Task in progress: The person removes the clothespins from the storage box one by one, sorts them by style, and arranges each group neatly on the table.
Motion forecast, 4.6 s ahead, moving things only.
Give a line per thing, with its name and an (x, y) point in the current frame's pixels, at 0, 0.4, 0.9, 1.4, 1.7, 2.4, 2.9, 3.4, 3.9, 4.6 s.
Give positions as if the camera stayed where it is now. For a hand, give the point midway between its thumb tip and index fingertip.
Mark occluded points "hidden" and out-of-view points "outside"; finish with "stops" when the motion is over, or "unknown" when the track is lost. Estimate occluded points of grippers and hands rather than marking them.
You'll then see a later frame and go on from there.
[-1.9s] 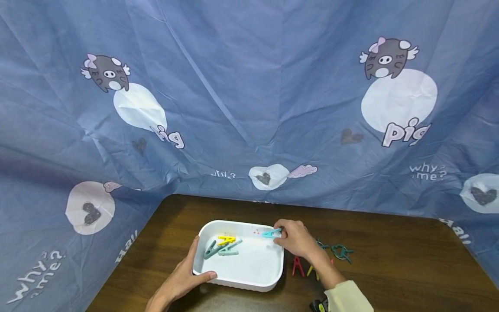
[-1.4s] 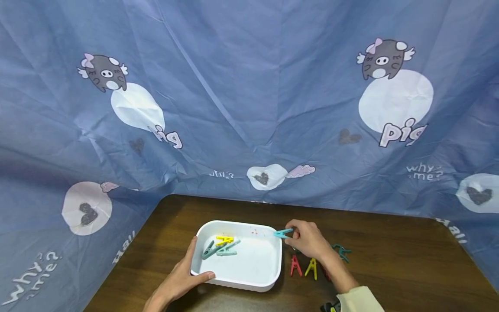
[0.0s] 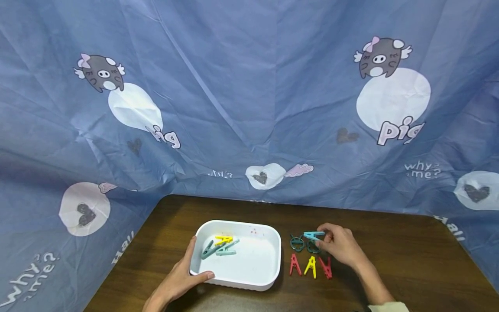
light blue clothespin: (313, 236) (325, 238) (336, 245) (342, 252) (344, 257) (345, 263) (346, 265) (346, 267) stops
right hand: (311, 233) (321, 236) (332, 242) (338, 250) (339, 255) (341, 261) (342, 263) (342, 264) (344, 267) (344, 252)

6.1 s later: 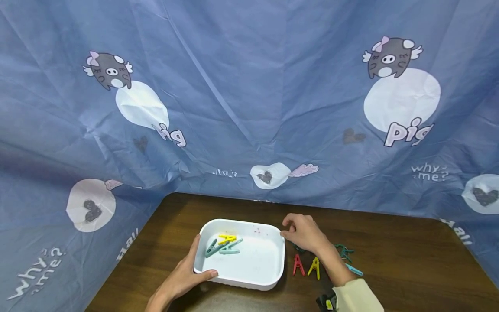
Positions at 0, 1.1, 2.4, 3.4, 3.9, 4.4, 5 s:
right hand: (278, 225) (252, 224) (234, 230) (230, 234) (229, 236) (229, 237) (229, 241)

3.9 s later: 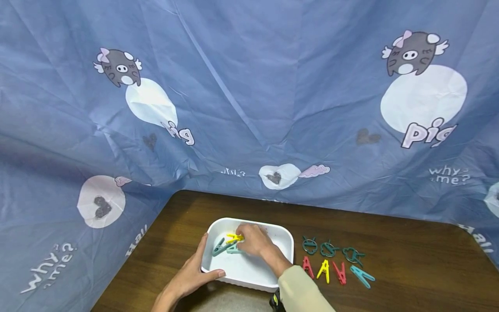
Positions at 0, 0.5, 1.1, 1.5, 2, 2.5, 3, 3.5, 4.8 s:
yellow clothespin: (235, 238) (235, 240) (235, 245) (235, 247) (234, 246) (234, 250) (236, 253) stops
right hand: (237, 235) (237, 237) (237, 240) (238, 240) (236, 238) (234, 244) (237, 244) (236, 247) (235, 251)

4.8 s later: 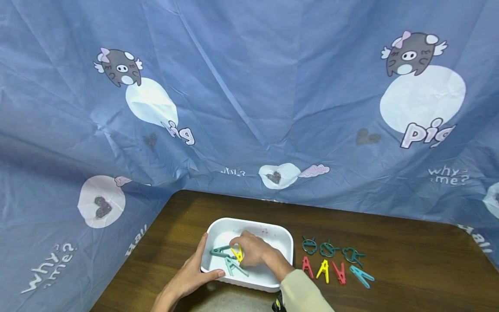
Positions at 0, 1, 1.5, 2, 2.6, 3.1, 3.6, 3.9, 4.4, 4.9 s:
yellow clothespin: (237, 254) (240, 249) (244, 245) (250, 241) (262, 237) (277, 236) (299, 237) (315, 240) (341, 247) (366, 258)
right hand: (235, 251) (237, 247) (239, 243) (244, 238) (255, 233) (270, 232) (290, 233) (305, 236) (329, 240) (351, 251)

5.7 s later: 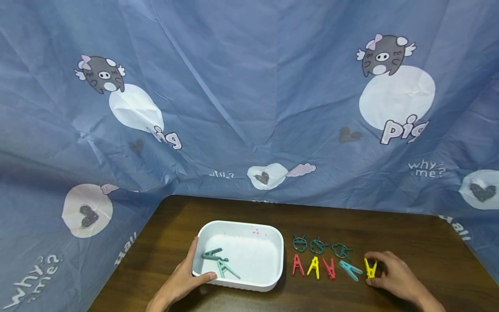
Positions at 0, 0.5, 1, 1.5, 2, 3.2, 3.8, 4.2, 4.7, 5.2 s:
right hand: (357, 263) (357, 266) (359, 264) (355, 254) (333, 240) (278, 232) (254, 239) (246, 243) (235, 251) (228, 260)

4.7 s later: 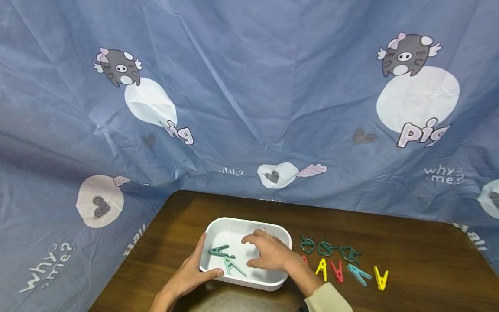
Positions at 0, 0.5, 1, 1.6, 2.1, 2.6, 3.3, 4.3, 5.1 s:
pale green clothespin: (232, 265) (232, 265) (232, 265) (231, 265) (232, 266) (234, 266) (236, 266) (241, 260) (242, 257)
right hand: (243, 248) (236, 257) (233, 261) (228, 263) (227, 265) (230, 264) (233, 262) (236, 255) (239, 253)

